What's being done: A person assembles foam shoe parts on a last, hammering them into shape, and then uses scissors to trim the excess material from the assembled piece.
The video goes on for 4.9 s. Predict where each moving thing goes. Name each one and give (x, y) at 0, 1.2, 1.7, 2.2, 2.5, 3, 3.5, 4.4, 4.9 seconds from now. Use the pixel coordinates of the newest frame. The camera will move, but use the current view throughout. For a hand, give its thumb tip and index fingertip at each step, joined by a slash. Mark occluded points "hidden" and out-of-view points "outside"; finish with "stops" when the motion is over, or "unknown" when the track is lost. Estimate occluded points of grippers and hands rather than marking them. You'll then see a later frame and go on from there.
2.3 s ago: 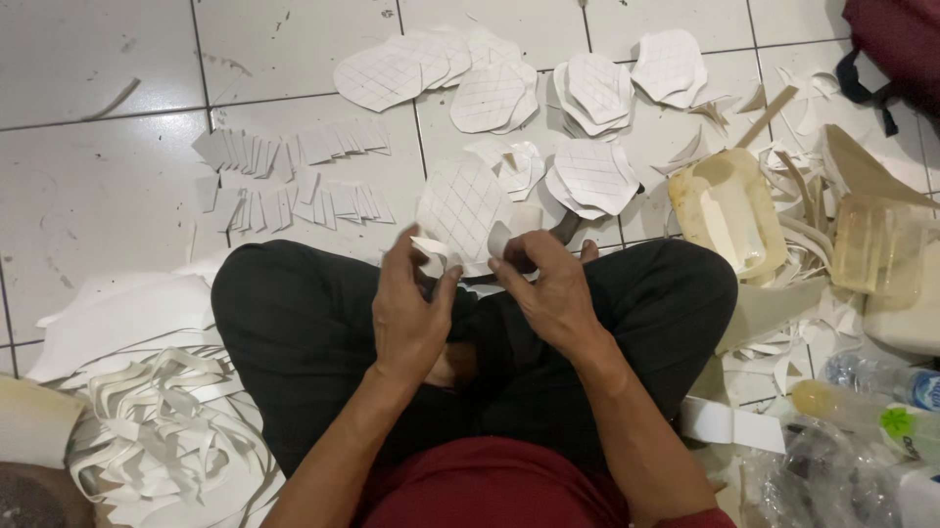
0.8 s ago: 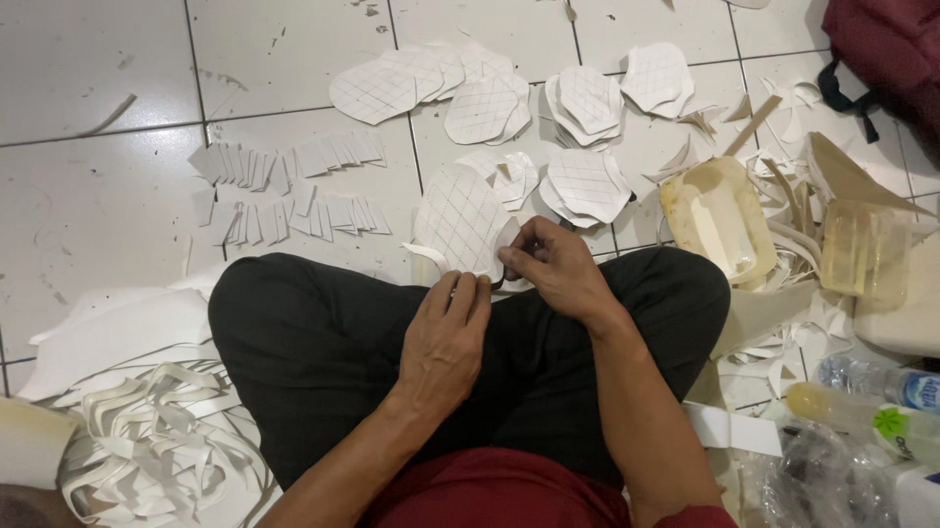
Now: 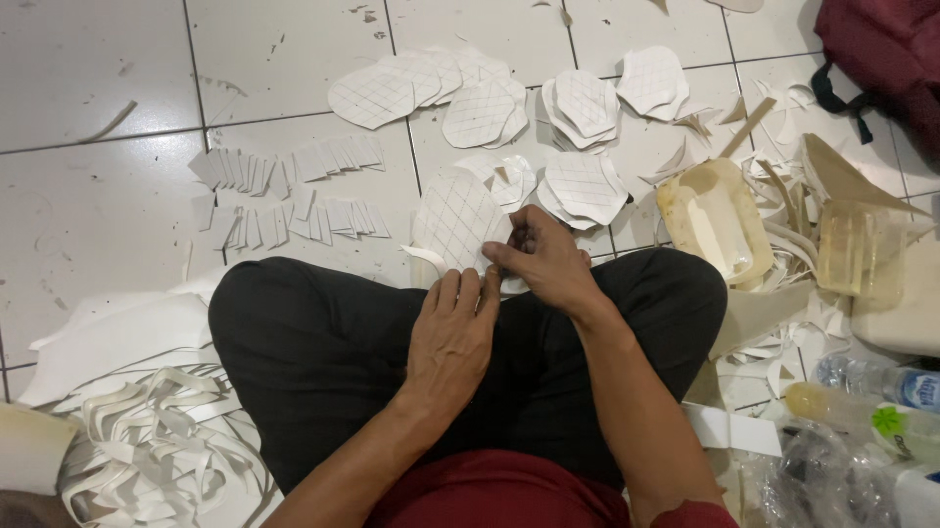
white crosshatched foam panel: (460, 224) (483, 212) stops
left hand: (487, 307)/(494, 273) (466, 265)/(454, 256) (466, 274)/(458, 272) (459, 267)/(446, 255) (460, 237)/(444, 227) (443, 234)/(444, 210) (433, 233)/(420, 203) stops
right hand: (491, 246)/(507, 231) (521, 254)/(525, 251) (491, 290)/(479, 268) (482, 292)/(471, 266) (483, 292)/(471, 267) (479, 297)/(466, 265) (477, 297)/(460, 262) stops

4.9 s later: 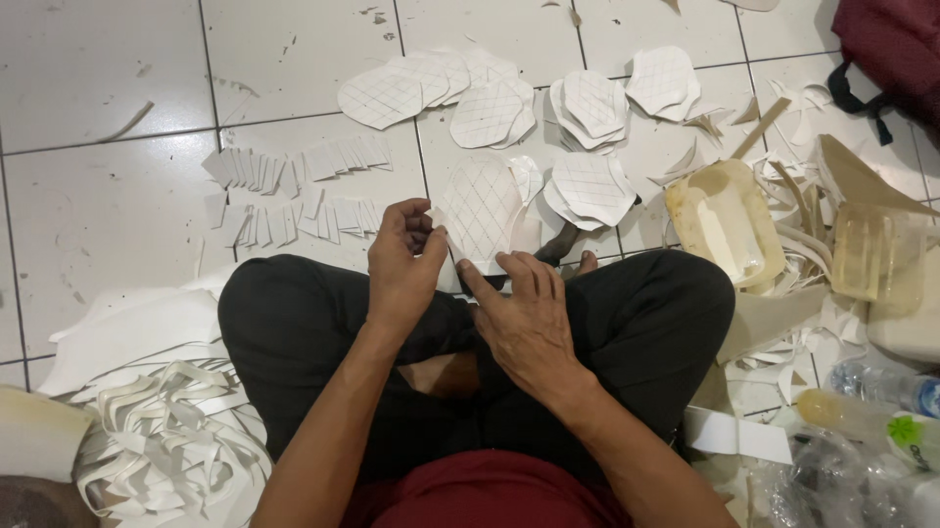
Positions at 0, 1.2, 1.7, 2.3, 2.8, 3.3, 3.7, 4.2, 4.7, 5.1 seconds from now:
white crosshatched foam panel: (485, 214) (494, 262) (523, 291) (521, 285) (497, 307) (511, 279) (506, 272) (495, 282) (533, 267) (634, 217)
curved white foam strip: (488, 267) (479, 315) (507, 343) (525, 342) (503, 363) (513, 335) (503, 327) (491, 331) (539, 322) (644, 272)
left hand: (437, 233)/(426, 206) (449, 256)/(444, 259) (489, 311)/(481, 331) (499, 337)/(507, 352) (458, 310)/(477, 331) (495, 326)/(492, 335) (495, 325)/(490, 318) (501, 332)/(490, 326) (479, 347)/(482, 342) (489, 351)/(465, 377)
right hand: (479, 300)/(461, 265) (557, 280)/(558, 241) (540, 304)/(543, 293) (561, 283)/(559, 301) (538, 295)/(534, 316) (531, 300)/(534, 289) (511, 312)/(516, 291) (503, 329)/(507, 305) (561, 293)/(568, 266) (672, 240)/(688, 226)

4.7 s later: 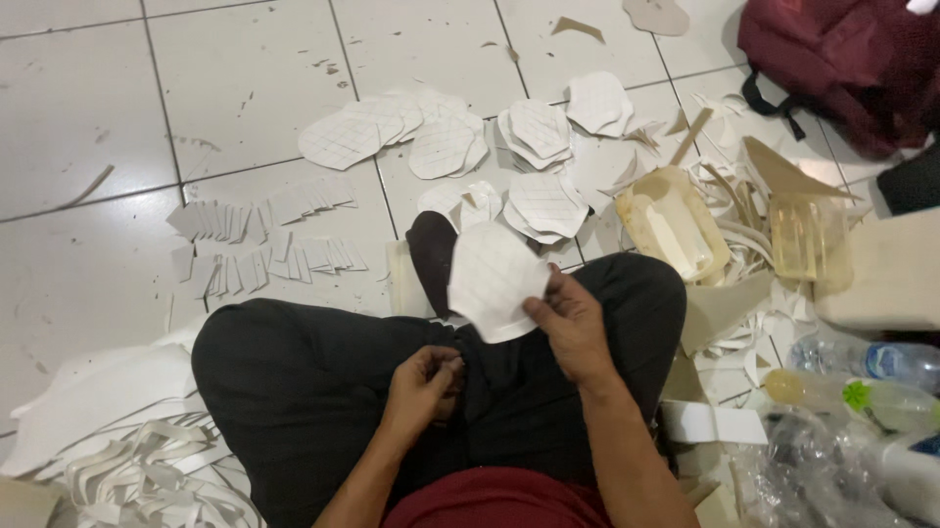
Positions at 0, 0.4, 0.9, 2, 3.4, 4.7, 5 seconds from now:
white crosshatched foam panel: (496, 280) (583, 224) (578, 189) stops
curved white foam strip: (508, 331) (599, 273) (589, 235) stops
left hand: (456, 364)/(459, 359) (465, 366)/(445, 394) (478, 430)/(477, 424) (473, 385)/(460, 399) (460, 388)/(454, 399) (466, 388)/(452, 406) (454, 398)/(447, 405)
right hand: (526, 301)/(529, 275) (618, 241)/(631, 227) (606, 212)/(614, 189) (607, 220)/(618, 194) stops

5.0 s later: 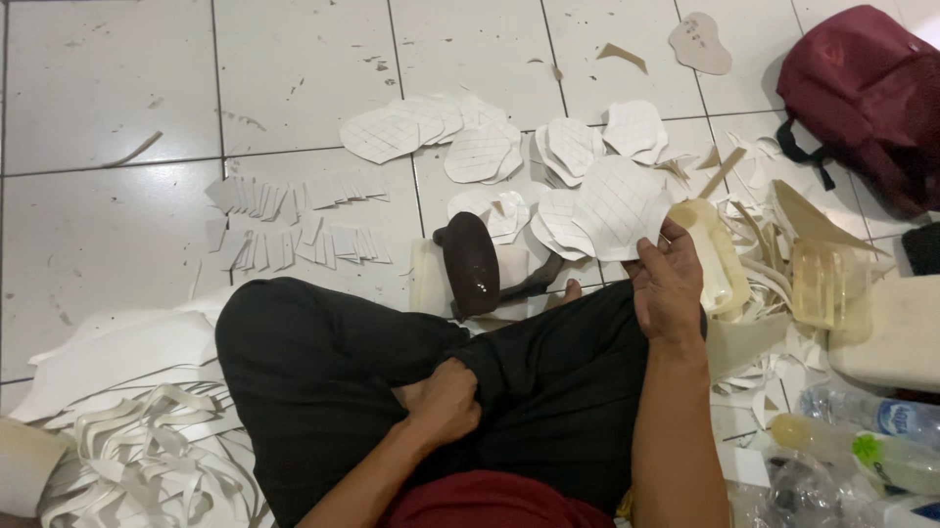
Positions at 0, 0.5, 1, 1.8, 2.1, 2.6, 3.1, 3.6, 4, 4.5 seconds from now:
white crosshatched foam panel: (621, 208) (611, 244) (530, 330) (522, 306) (520, 311) (516, 317) (520, 314) (613, 246) (606, 249) (635, 252)
curved white foam strip: (620, 254) (607, 297) (522, 383) (516, 358) (513, 364) (510, 370) (521, 365) (598, 295) (594, 293) (662, 292)
left hand: (465, 401)/(458, 406) (486, 371)/(492, 344) (493, 330)/(468, 366) (501, 361)/(504, 358) (510, 365)/(508, 337) (509, 373)/(501, 338) (514, 378)/(499, 350) (469, 362)/(472, 353) stops
right hand: (644, 241)/(658, 220) (632, 286)/(648, 255) (577, 333)/(568, 325) (530, 358)/(531, 337) (524, 361)/(527, 329) (522, 369)/(527, 328) (548, 348)/(549, 339) (622, 300)/(645, 275) (622, 293)/(640, 266) (687, 264)/(692, 251)

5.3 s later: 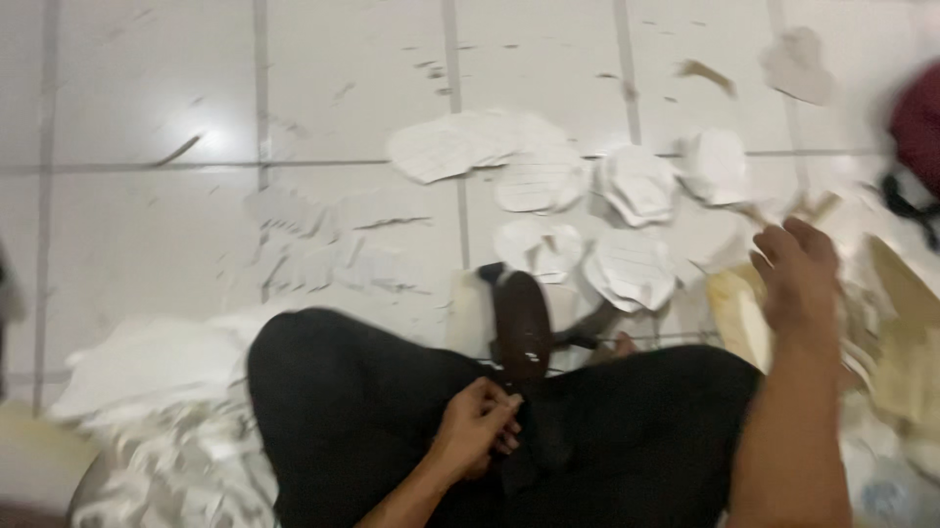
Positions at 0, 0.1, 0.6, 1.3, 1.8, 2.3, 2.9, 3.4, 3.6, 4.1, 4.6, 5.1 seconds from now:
curved white foam strip: hidden hidden hidden hidden hidden hidden (216, 442) (236, 456) (370, 439) (526, 422) (514, 438) (514, 433)
left hand: (517, 399)/(506, 407) (521, 399)/(508, 411) (439, 378)/(440, 363) (84, 451)/(84, 434) (151, 434)/(154, 418) (200, 431)/(202, 432) (244, 459)/(242, 448) (250, 472)/(257, 436) (360, 475)/(370, 449) (499, 460)/(475, 407) (483, 429)/(485, 388) (477, 424)/(484, 379)
right hand: (769, 234)/(787, 223) (728, 253)/(727, 247) (597, 307)/(598, 298) (612, 290)/(620, 286) (618, 299)/(622, 292) (626, 309)/(628, 299) (629, 311)/(631, 302) (636, 311)/(629, 305) (595, 379)/(568, 389) (559, 418)/(558, 419) (548, 421)/(541, 423) (550, 417)/(543, 419)

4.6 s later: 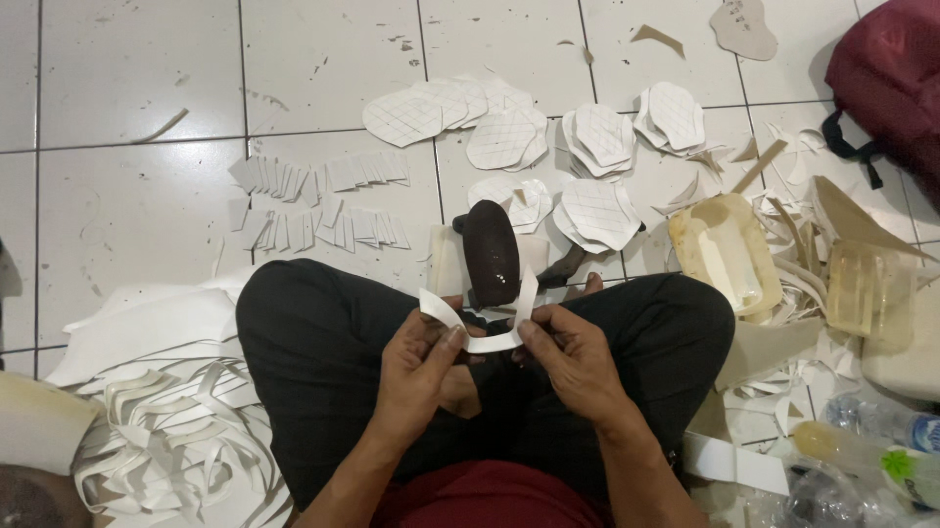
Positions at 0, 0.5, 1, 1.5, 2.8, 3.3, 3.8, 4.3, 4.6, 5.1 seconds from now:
curved white foam strip: (492, 343) (491, 338) (554, 280) (604, 187) (608, 159) (606, 171) (592, 198) (521, 306) (505, 320) (501, 289)
white crosshatched foam panel: (402, 117) (402, 117) (402, 117) (402, 117) (377, 54) (504, 235) stops
left hand: (462, 332)/(463, 301) (457, 328)/(462, 293) (410, 298)/(415, 286) (396, 196)/(390, 195) (367, 79)/(366, 63) (489, 288)/(506, 269) (485, 262)/(475, 217) (495, 319)/(489, 280) (492, 330)/(488, 295) (485, 289)/(479, 294)
right hand: (523, 327)/(517, 332) (524, 321)/(518, 327) (583, 275)/(584, 262) (619, 188)/(627, 188) (628, 162)/(628, 166) (624, 167)/(625, 173) (609, 199)/(615, 197) (553, 291)/(561, 281) (517, 312)/(522, 305) (519, 284)/(528, 284)

